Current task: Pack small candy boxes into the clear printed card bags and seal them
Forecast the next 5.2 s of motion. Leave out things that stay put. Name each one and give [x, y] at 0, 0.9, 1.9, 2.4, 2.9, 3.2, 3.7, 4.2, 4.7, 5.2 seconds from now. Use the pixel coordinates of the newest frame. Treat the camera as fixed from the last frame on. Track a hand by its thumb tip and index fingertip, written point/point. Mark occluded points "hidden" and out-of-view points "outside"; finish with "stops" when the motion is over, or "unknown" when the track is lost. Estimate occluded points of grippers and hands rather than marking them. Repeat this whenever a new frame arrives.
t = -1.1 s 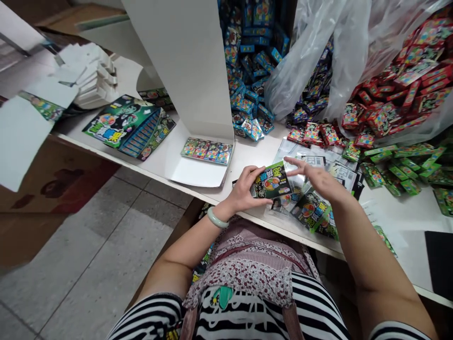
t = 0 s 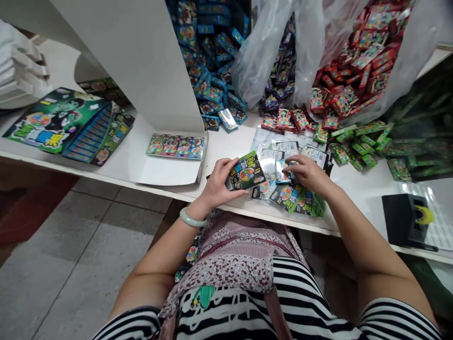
green and black printed card bag: [247, 173] [262, 184] [265, 181] [270, 215] [261, 217] [236, 188] [217, 189] [255, 211] [259, 217] [257, 217]
blue candy box: [282, 171] [290, 188] [283, 167] [275, 197] [256, 197] [209, 187] [187, 184] [248, 190] [263, 196] [256, 220]
left hand: [248, 193]/[240, 158] [256, 204]/[259, 166] [267, 193]/[259, 162] [265, 217]/[258, 184] [252, 214]/[245, 183] [172, 187]/[162, 171] [193, 192]/[176, 169] [248, 199]/[244, 173] [252, 194]/[253, 190] [248, 195]/[254, 194]
right hand: [294, 171]/[282, 168] [287, 196]/[275, 173] [283, 177]/[282, 162] [278, 201]/[272, 190] [266, 203]/[262, 187] [249, 187]/[245, 171] [230, 184]/[222, 173] [272, 193]/[280, 179] [277, 193]/[277, 193] [267, 199]/[270, 202]

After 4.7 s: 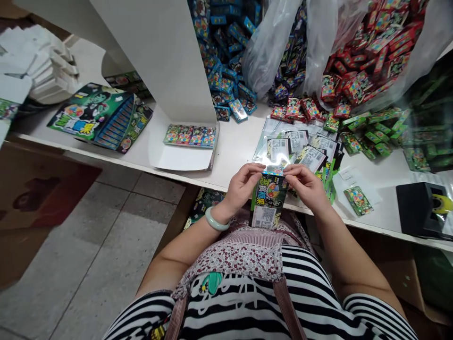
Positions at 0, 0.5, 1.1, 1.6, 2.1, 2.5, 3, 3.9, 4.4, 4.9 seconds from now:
green and black printed card bag: [268, 199] [265, 200] [273, 191] [271, 204] [268, 203] [268, 204] [268, 206] [259, 201] [270, 203] [272, 201]
blue candy box: [273, 173] [266, 197] [277, 166] [272, 176] [272, 174] [269, 177] [273, 178] hidden hidden hidden
left hand: [261, 176]/[263, 174] [258, 177]/[263, 178] [259, 178]/[258, 167] [261, 176]/[260, 175] [263, 175]/[260, 173] [265, 172]/[259, 176] [264, 181]/[264, 177] [267, 172]/[264, 169] [269, 174]/[269, 175] [273, 174]/[267, 171]
right hand: [286, 177]/[286, 177] [276, 183]/[279, 187] [303, 174]/[306, 162] [288, 178]/[290, 175] [279, 177]/[284, 176] [272, 175]/[281, 175] [278, 183]/[277, 182] [367, 162]/[370, 169] [268, 173]/[277, 174] [265, 171]/[276, 171]

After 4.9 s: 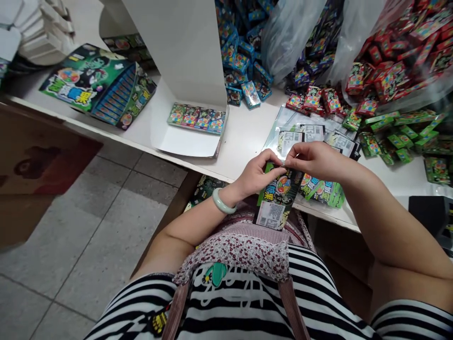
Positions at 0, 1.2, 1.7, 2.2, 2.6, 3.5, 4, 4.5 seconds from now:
green and black printed card bag: [277, 196] [193, 111] stops
green and black printed card bag: [308, 167] [308, 167] [305, 168] [327, 166] [322, 160] [287, 174] [287, 198] [282, 201]
left hand: [285, 170]/[279, 165] [246, 146]/[247, 123] [294, 180]/[300, 152] [311, 154]/[322, 145] [300, 155]/[308, 145] [281, 168]/[280, 156] [285, 174]/[286, 159] [285, 171]/[284, 163]
right hand: [277, 165]/[288, 167] [311, 165]/[326, 143] [307, 164]/[323, 143] [353, 162]/[353, 162] [348, 147]/[332, 151] [295, 190]/[299, 185] [309, 180]/[310, 167] [305, 177]/[307, 174]

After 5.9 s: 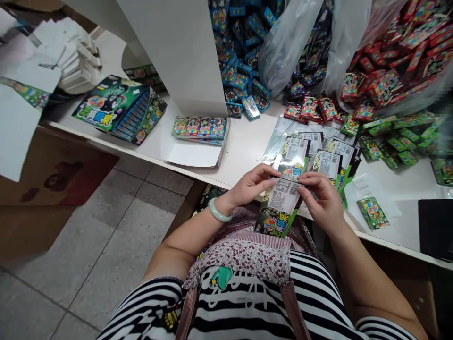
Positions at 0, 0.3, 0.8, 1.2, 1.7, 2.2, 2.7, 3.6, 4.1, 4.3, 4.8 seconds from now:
green and black printed card bag: [279, 207] [283, 205] [287, 187] [297, 198] stops
white sticker sheet: [369, 199] [369, 199] [369, 199] [369, 199] [371, 199] [389, 191] [399, 189] [407, 186] [401, 190] stops
left hand: [277, 181]/[278, 175] [284, 178]/[279, 171] [284, 164]/[276, 158] [329, 166]/[328, 162] [361, 180]/[370, 172] [371, 173]/[377, 165] [380, 175]/[387, 169] [393, 170]/[395, 165] [394, 169]/[386, 165] [394, 169]/[383, 166] [397, 174]/[391, 170]
right hand: [300, 188]/[300, 183] [302, 182]/[300, 180] [396, 206]/[398, 199] [389, 209]/[402, 202] [400, 208]/[405, 202] [417, 202]/[421, 197] [413, 198]/[417, 195] [429, 191]/[425, 189] [429, 189]/[421, 195] [432, 189]/[421, 198] [416, 189]/[413, 194]

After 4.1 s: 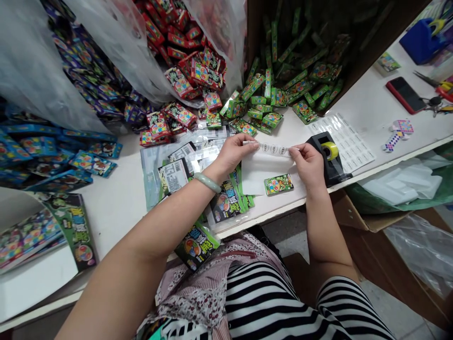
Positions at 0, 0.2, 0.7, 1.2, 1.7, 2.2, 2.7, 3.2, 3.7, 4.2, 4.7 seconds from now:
white sticker sheet: [270, 163] [269, 164] [268, 167] [267, 168] [266, 168] [268, 164] [269, 166] [268, 170] [271, 171] [264, 181] [264, 181]
green candy box: [279, 184] [279, 184] [279, 184] [279, 184] [279, 184] [279, 184] [279, 184] [279, 184] [280, 183] [271, 176] [265, 183]
left hand: [259, 145]/[254, 144] [259, 146]/[253, 145] [261, 150]/[257, 148] [262, 154]/[259, 150] [261, 149]/[257, 149] [253, 147]/[252, 145] [254, 148]/[253, 148] [252, 149]/[251, 150] [257, 152]/[256, 153] [260, 164]/[264, 153] [151, 194]/[147, 186]
right hand: [288, 148]/[291, 152] [289, 147]/[292, 156] [280, 154]/[284, 157] [276, 156]/[280, 156] [276, 155]/[280, 158] [287, 154]/[290, 147] [292, 152]/[291, 150] [287, 176]/[283, 160] [284, 180]/[282, 165] [274, 185]/[266, 171] [256, 207]/[248, 187]

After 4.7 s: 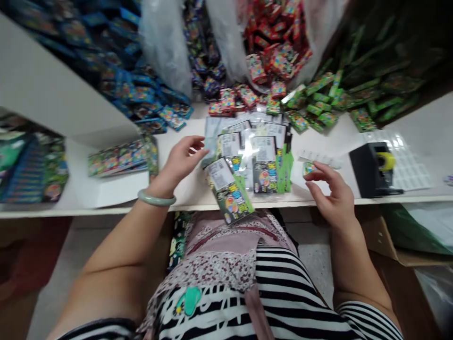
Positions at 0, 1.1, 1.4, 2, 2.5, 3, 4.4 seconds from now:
green and black printed card bag: [229, 190] [219, 211] [219, 210] [225, 212] [218, 173] [218, 178] [213, 175]
green candy box: [297, 121] [297, 121] [297, 121] [297, 121] [296, 120] [299, 123] [236, 166]
left hand: [215, 150]/[212, 143] [210, 184]/[211, 180] [216, 181]/[211, 178] [212, 187]/[216, 178] [191, 169]/[189, 162] [207, 187]/[202, 164] [210, 195]/[203, 160]
right hand: [301, 186]/[303, 164] [200, 177]/[216, 178] [204, 175]/[216, 177] [229, 176]/[228, 178] [295, 124]/[300, 120] [297, 131]/[304, 120] [248, 182]/[232, 154]

